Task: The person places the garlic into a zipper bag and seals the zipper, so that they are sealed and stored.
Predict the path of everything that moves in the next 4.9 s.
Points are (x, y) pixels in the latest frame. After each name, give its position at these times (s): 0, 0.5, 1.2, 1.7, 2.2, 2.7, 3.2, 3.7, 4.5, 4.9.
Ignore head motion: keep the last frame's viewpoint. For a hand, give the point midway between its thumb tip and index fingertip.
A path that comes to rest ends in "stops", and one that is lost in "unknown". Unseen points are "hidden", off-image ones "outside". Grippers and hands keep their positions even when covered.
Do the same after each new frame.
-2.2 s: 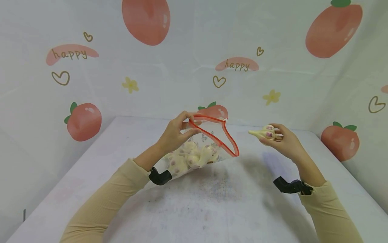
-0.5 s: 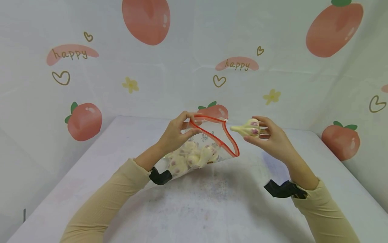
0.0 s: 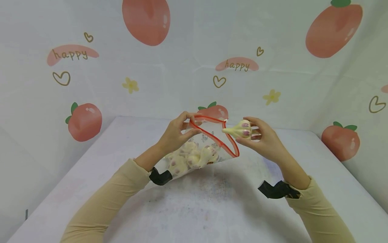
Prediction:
white garlic bulb with purple marks: (243, 130) (235, 131) (230, 132) (226, 131) (223, 132) (220, 133) (218, 134) hidden hidden hidden
right hand: (239, 129) (232, 131) (226, 131) (224, 132) (222, 132) (219, 133) (217, 134) (217, 137) (225, 131) (225, 133)

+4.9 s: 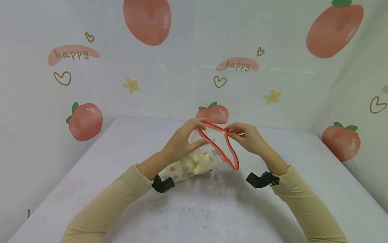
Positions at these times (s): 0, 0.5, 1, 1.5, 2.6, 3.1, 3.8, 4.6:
clear zipper bag with red seal: (200, 156) (194, 154) (192, 157) (199, 151) (198, 153) (197, 155) stops
left hand: (205, 137) (234, 172) (226, 180) (210, 170) (188, 191) (186, 195) (210, 185) (236, 142)
right hand: (226, 133) (227, 134) (232, 137) (239, 143) (243, 161) (241, 162) (238, 157) (239, 148)

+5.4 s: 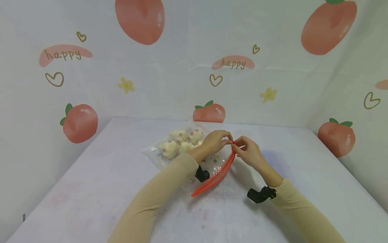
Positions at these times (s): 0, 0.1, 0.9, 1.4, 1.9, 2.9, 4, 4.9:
left hand: (232, 143) (232, 143) (232, 144) (231, 143) (230, 143) (227, 140) (224, 136) (223, 134)
right hand: (233, 146) (233, 147) (233, 149) (231, 151) (232, 152) (230, 157) (226, 163) (224, 167)

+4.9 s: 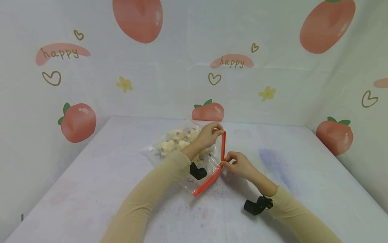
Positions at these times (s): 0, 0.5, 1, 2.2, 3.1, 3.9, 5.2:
clear zipper bag with red seal: (188, 155) (187, 155) (187, 154) (186, 154) (185, 153) (189, 153) (202, 155)
left hand: (222, 133) (221, 131) (220, 129) (217, 123) (212, 114) (207, 118) (166, 151)
right hand: (223, 165) (220, 168) (217, 172) (209, 184) (204, 197) (213, 161) (236, 153)

